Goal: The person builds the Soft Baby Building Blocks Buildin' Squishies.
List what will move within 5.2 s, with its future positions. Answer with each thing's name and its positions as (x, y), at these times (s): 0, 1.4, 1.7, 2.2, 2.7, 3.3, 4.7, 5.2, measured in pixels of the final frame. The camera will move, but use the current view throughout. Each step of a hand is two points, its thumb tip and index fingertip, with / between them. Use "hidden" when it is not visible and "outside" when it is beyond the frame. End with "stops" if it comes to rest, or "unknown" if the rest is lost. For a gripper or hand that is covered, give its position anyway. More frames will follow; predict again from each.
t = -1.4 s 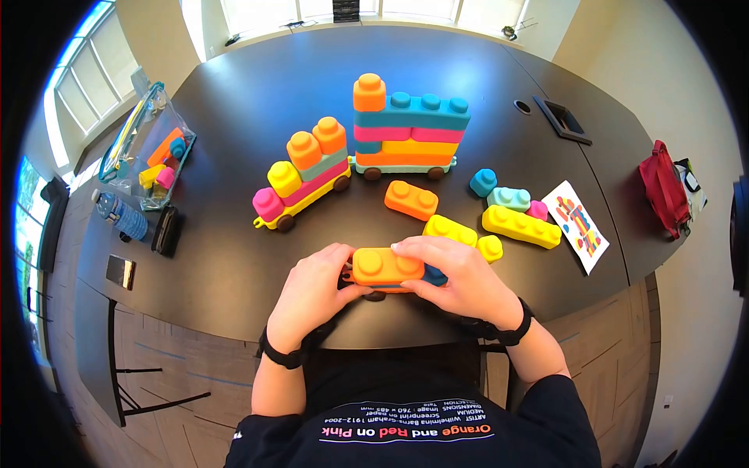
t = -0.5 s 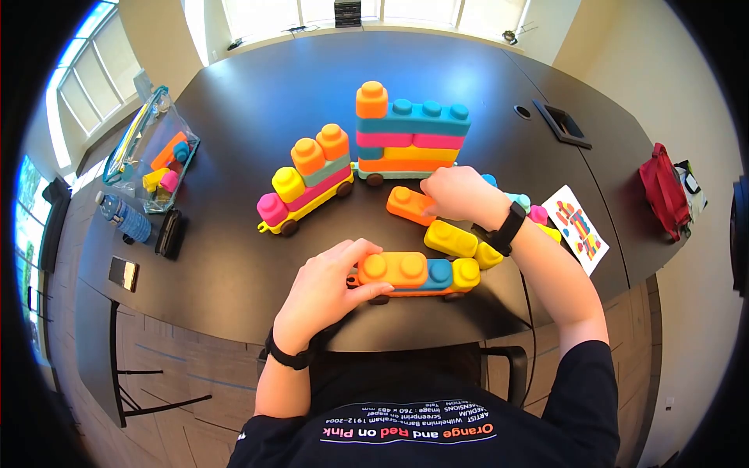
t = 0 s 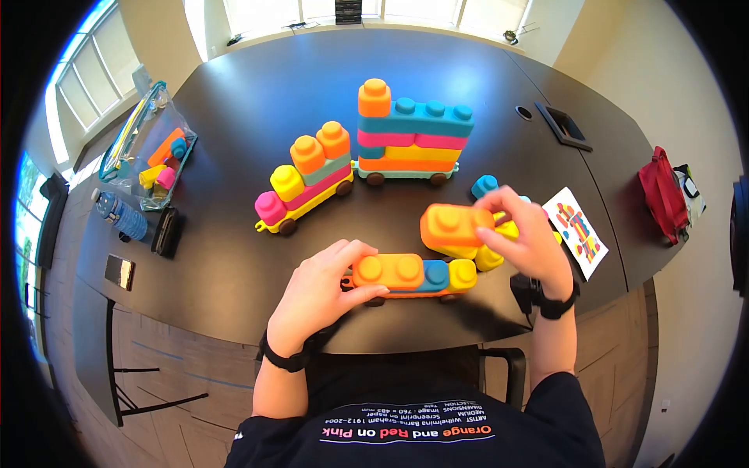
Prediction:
orange two-stud block: (389, 271) (388, 271) (389, 271) (387, 271) (389, 272) (391, 286) (398, 287) (398, 287)
orange two-stud block: (456, 226) (459, 274) (462, 276) stops
yellow two-stud block: (451, 248) (451, 248) (451, 248) (451, 248) (454, 239) (400, 264) (396, 266) (395, 267)
yellow single-stud block: (489, 257) (489, 257) (489, 257) (489, 257) (489, 257) (489, 257) (492, 255) (493, 228)
left hand: (380, 288)/(369, 252) (380, 287)/(368, 251) (388, 286)/(370, 251) (379, 286)/(367, 248) (386, 286)/(370, 251) (384, 292)/(364, 242) (381, 275)/(375, 236) (381, 276)/(375, 236)
right hand: (477, 229)/(482, 212) (458, 278)/(459, 250) (457, 278)/(459, 250) (459, 281)/(462, 251) (468, 248)/(474, 230) (419, 263)/(419, 240) (490, 239)/(490, 217) (491, 237)/(496, 213)

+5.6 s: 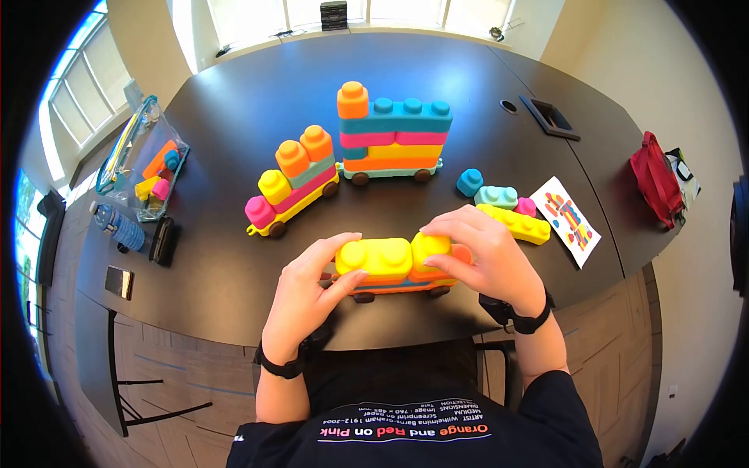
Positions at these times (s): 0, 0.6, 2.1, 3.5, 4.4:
yellow two-stud block: (374, 257) (375, 258) (371, 257) (369, 258) (374, 274)
blue single-stud block: (469, 181) (469, 181) (481, 200) (460, 269) (460, 269)
long yellow four-stud block: (516, 225) (516, 225) (516, 225) (508, 225) (410, 245)
left hand: (364, 269)/(356, 231) (368, 269)/(358, 232) (358, 270)/(352, 232) (359, 270)/(350, 232) (356, 273)/(333, 209)
right hand: (427, 257)/(430, 230) (423, 264)/(424, 238) (488, 193)/(490, 182) (529, 240)/(534, 212) (456, 261)/(457, 214)

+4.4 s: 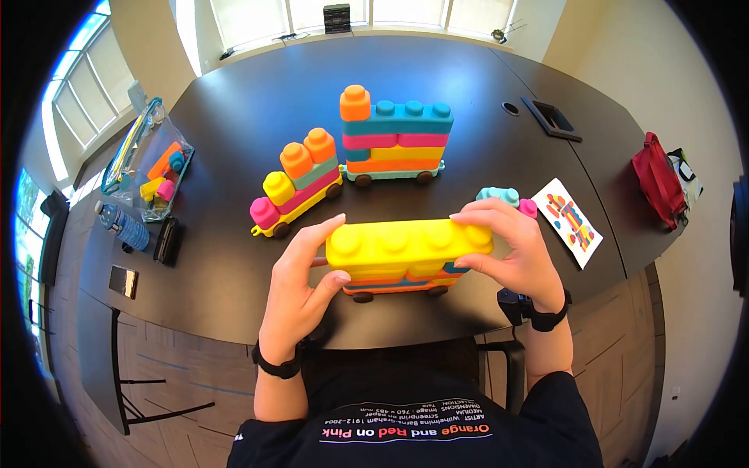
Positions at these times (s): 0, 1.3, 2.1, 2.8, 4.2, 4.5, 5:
orange two-stud block: (377, 282) (377, 282) (377, 282) (377, 282) (381, 274) (400, 265) (490, 179)
orange two-stud block: (426, 277) (426, 277) (426, 277) (426, 277) (433, 269) (444, 265) (526, 209)
yellow two-stud block: (374, 273) (374, 273) (374, 273) (374, 273) (381, 264) (400, 256) (494, 168)
yellow single-stud block: (426, 269) (426, 269) (426, 269) (426, 269) (434, 260) (446, 256) (534, 198)
blue single-stud block: (455, 268) (455, 268) (455, 268) (455, 268) (464, 259) (476, 257) (556, 213)
long yellow four-stud block: (408, 242) (406, 246) hidden (410, 258) (413, 251) (429, 246) (532, 176)
mint two-stud block: (497, 195) (493, 190) (417, 234) (417, 234) (424, 221) (444, 217) (556, 161)
pink single-stud block: (528, 208) (528, 208) (528, 208) (513, 193) (487, 221) (502, 223) (590, 192)
orange toy wagon with blocks: (401, 287) (401, 287) hidden (402, 288) (408, 280) (418, 273) (494, 206)
right hand: (456, 260)/(457, 214) (500, 198)/(499, 174) (444, 249)/(434, 191) (514, 204)/(514, 178) (470, 250)/(472, 191) (461, 268)/(458, 216) (538, 215)/(550, 183)

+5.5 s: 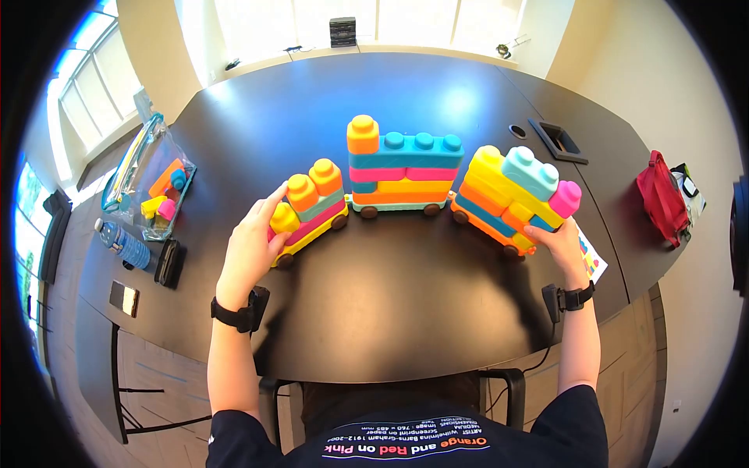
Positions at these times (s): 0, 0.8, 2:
yellow toy wagon with stepped blocks: (305, 222) (303, 226) (296, 236)
left hand: (283, 229)/(286, 180) (280, 238)/(279, 183) (93, 402)/(83, 392)
right hand: (527, 224)/(533, 202) (529, 234)/(536, 204) (678, 367)/(683, 357)

